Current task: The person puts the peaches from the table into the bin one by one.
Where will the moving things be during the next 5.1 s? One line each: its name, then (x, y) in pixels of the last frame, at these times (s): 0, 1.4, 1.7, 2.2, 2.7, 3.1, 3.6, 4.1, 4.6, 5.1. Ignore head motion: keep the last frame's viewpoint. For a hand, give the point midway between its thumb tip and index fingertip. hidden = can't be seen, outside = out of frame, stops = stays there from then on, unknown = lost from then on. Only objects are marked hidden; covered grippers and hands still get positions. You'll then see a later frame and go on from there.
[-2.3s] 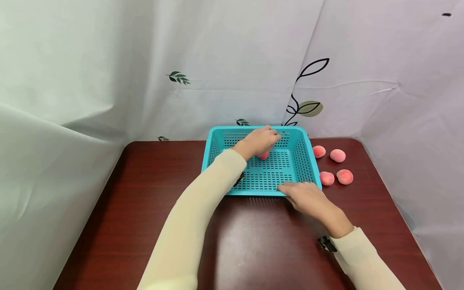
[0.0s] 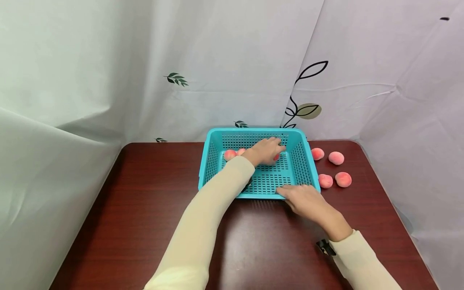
left hand: (280, 156) (229, 191) (228, 199) (230, 200) (229, 199) (224, 196) stops
right hand: (280, 200) (282, 199) (281, 199) (280, 199) (281, 199) (281, 198) (279, 194) (299, 189) (320, 181) (316, 179)

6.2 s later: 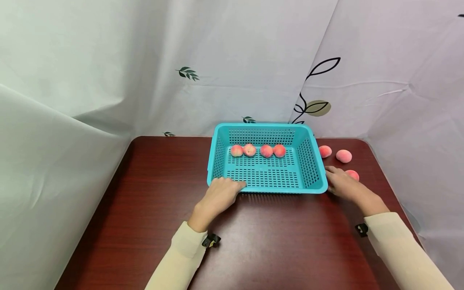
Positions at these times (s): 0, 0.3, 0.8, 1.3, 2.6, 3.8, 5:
pink-red peach: hidden hidden hidden hidden (311, 148) (258, 149) (236, 164)
right hand: (321, 180) (321, 180) (322, 180) (324, 178) (304, 151) (251, 155) (230, 171)

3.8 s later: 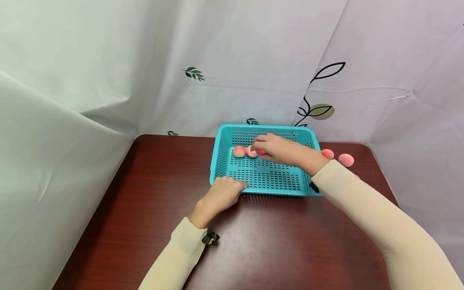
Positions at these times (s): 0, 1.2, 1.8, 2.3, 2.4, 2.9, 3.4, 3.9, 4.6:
pink-red peach: (261, 151) (239, 165) (237, 170) stops
right hand: (254, 157) (232, 172) (228, 176) (228, 176) (228, 177) (228, 176) (230, 172) (240, 164) (274, 160)

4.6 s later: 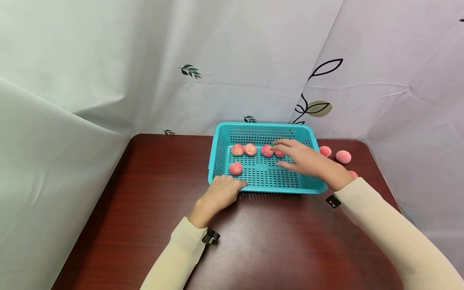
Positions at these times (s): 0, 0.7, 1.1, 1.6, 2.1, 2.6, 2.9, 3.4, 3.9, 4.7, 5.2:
pink-red peach: (352, 174) (352, 174) (352, 174) (352, 174) (349, 177) (348, 179) (348, 179) (350, 179) (346, 172) (327, 157) (305, 153)
right hand: (272, 158) (308, 157) (328, 161) (341, 172) (343, 178) (343, 181) (343, 181) (345, 179) (340, 173) (319, 158) (299, 156)

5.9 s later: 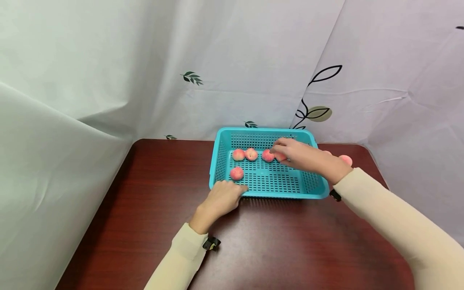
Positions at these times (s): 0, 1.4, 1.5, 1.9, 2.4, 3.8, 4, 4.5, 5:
pink-red peach: (280, 155) (256, 169) stops
right hand: (274, 159) (252, 174) (253, 174) (253, 178) (251, 179) (248, 178) (247, 172) (260, 166) (286, 155)

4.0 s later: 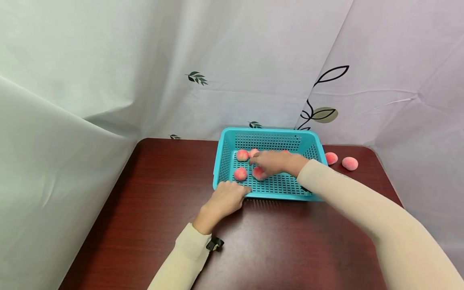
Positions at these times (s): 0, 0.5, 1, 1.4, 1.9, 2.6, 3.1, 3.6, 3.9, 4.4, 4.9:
pink-red peach: (331, 158) (331, 158) (331, 158) (331, 158) (331, 158) (331, 158) hidden hidden hidden (336, 156) (346, 149)
right hand: (251, 173) (264, 167) (290, 156) (313, 147) (332, 146) (325, 156) (322, 159) (320, 162) (321, 163) (330, 156) (339, 149)

